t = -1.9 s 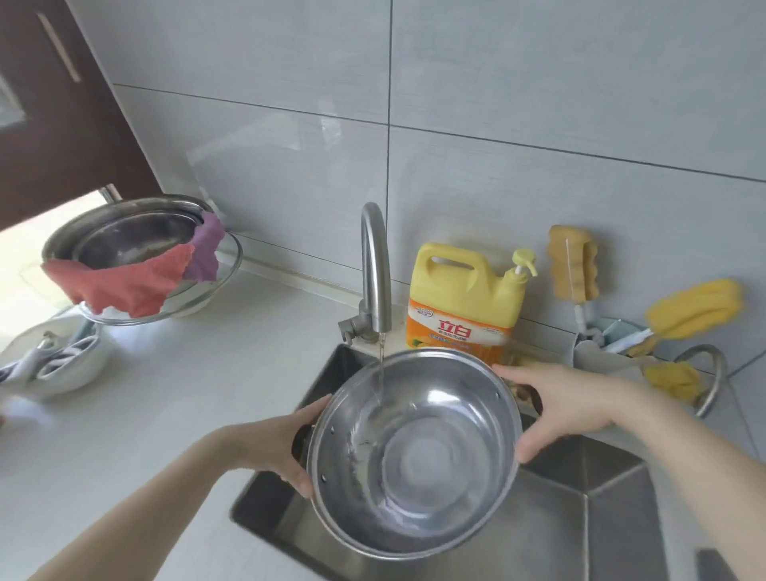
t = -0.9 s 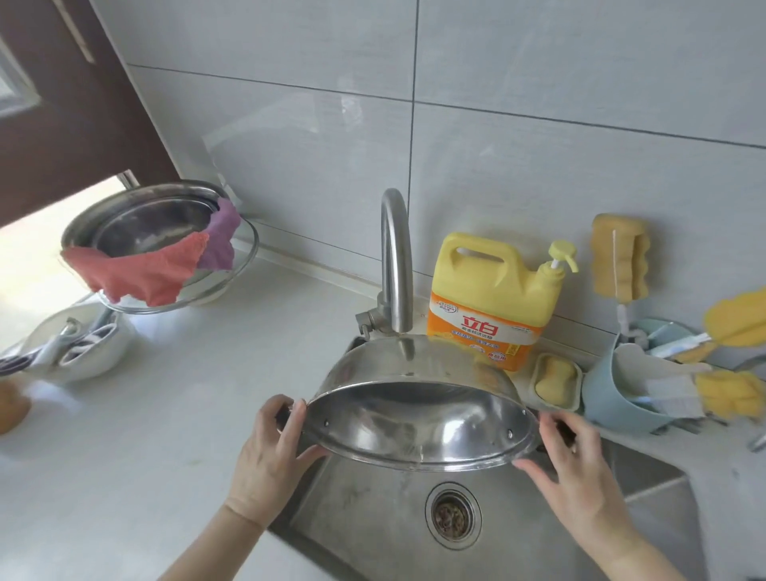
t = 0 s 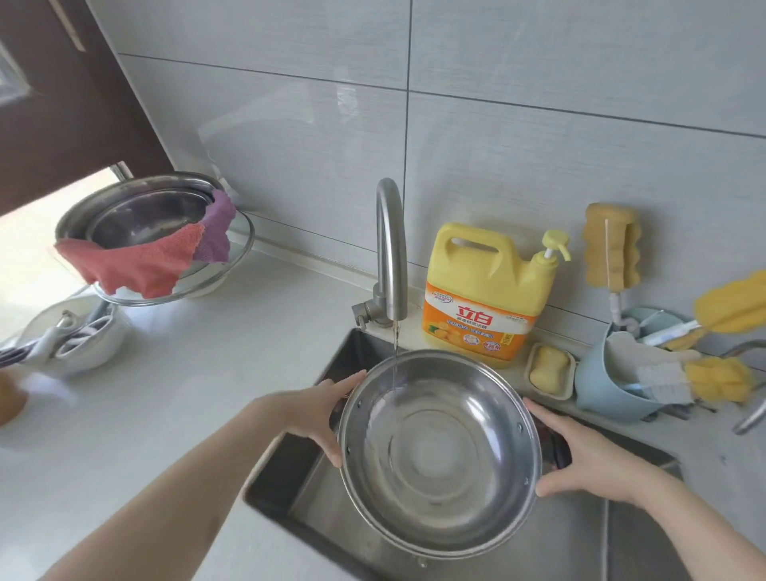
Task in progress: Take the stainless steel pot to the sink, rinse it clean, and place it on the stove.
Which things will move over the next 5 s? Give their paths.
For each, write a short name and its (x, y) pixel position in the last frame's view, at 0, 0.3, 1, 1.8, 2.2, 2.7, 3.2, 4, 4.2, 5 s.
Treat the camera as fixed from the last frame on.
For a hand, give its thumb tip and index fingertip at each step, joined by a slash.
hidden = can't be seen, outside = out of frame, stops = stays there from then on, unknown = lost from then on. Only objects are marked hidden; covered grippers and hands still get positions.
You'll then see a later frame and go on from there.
stainless steel pot with black handles: (439, 453) (420, 461) (426, 431) (414, 427) (443, 433) (404, 447) (451, 428) (441, 428) (410, 415) (429, 389)
left hand: (342, 469)/(369, 369) (326, 426)/(370, 355) (340, 479)/(344, 367) (320, 438)/(350, 334) (344, 462)/(357, 356) (304, 446)/(348, 343) (348, 448)/(345, 356) (339, 449)/(331, 381) (325, 469)/(310, 374) (343, 430)/(332, 347)
right hand: (536, 499)/(516, 395) (520, 541)/(493, 446) (519, 446)/(492, 335) (492, 507)/(512, 407) (544, 472)/(523, 348) (490, 528)/(499, 421) (539, 498)/(573, 423) (553, 475)/(562, 421) (514, 495)/(510, 398) (512, 434)/(521, 373)

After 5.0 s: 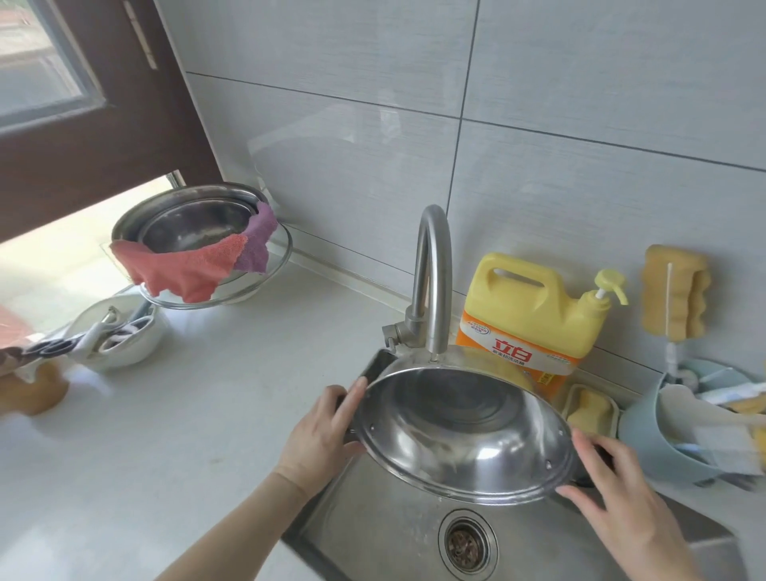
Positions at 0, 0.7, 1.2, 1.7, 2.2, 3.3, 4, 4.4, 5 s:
stainless steel pot with black handles: (461, 426) (384, 416) (461, 424) (429, 422) (411, 432) (427, 436) (417, 490) (460, 465) (494, 460)
left hand: (367, 458)/(363, 371) (298, 479)/(288, 386) (363, 458)/(361, 370) (332, 470)/(327, 382) (327, 467)/(318, 372) (333, 452)/(347, 351) (317, 453)/(378, 360) (355, 477)/(366, 390) (345, 452)/(328, 417)
right hand: (551, 488)/(565, 422) (487, 485)/(487, 395) (559, 517)/(572, 411) (532, 508)/(534, 407) (506, 486)/(509, 393) (517, 501)/(533, 400) outside/(515, 468) (555, 555)/(578, 461) (649, 564)/(696, 542)

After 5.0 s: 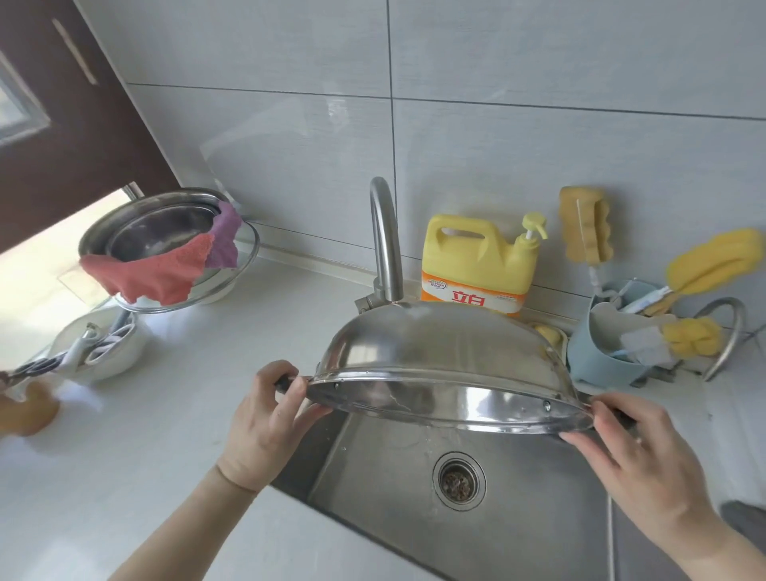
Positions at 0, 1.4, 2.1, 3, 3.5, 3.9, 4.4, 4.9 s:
stainless steel pot with black handles: (446, 370) (493, 482) (495, 485) (494, 485) (492, 453) (541, 379) (681, 222) (573, 312)
left hand: (329, 396)/(306, 355) (418, 474)/(447, 409) (363, 306)/(366, 312) (421, 491)/(438, 417) (420, 477)/(423, 388) (426, 398)/(401, 314) (410, 273)/(351, 160) (419, 348)/(444, 176)
right hand: (572, 426)/(592, 392) (548, 551)/(565, 453) (549, 554)/(566, 457) (550, 554)/(566, 459) (553, 523)/(577, 431) (644, 470)/(724, 373) outside (740, 422)/outside

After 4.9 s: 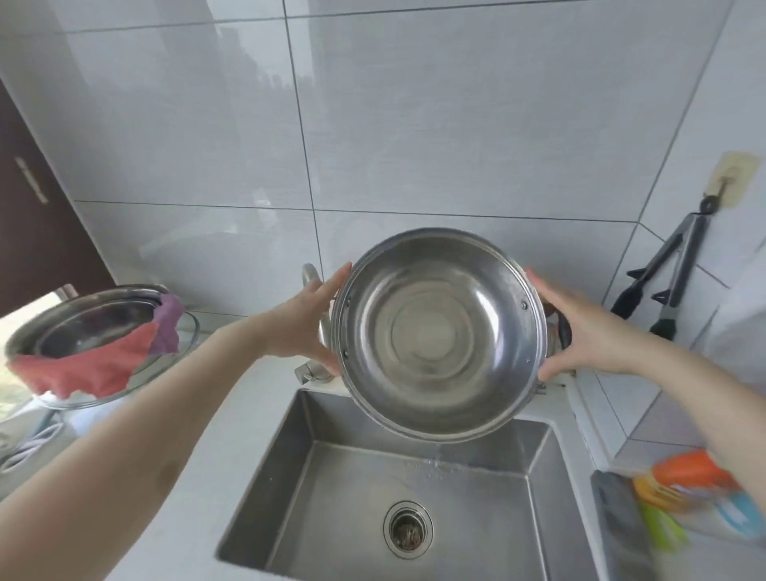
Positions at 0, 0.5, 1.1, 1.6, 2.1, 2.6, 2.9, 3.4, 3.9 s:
stainless steel pot with black handles: (438, 334) (438, 370) (523, 413) outside hidden hidden hidden hidden hidden
left hand: (347, 375)/(350, 260) (333, 382)/(370, 301) (398, 393)/(457, 318) outside unknown
right hand: (536, 384)/(521, 272) (551, 399)/(509, 319) (676, 481)/(631, 370) unknown

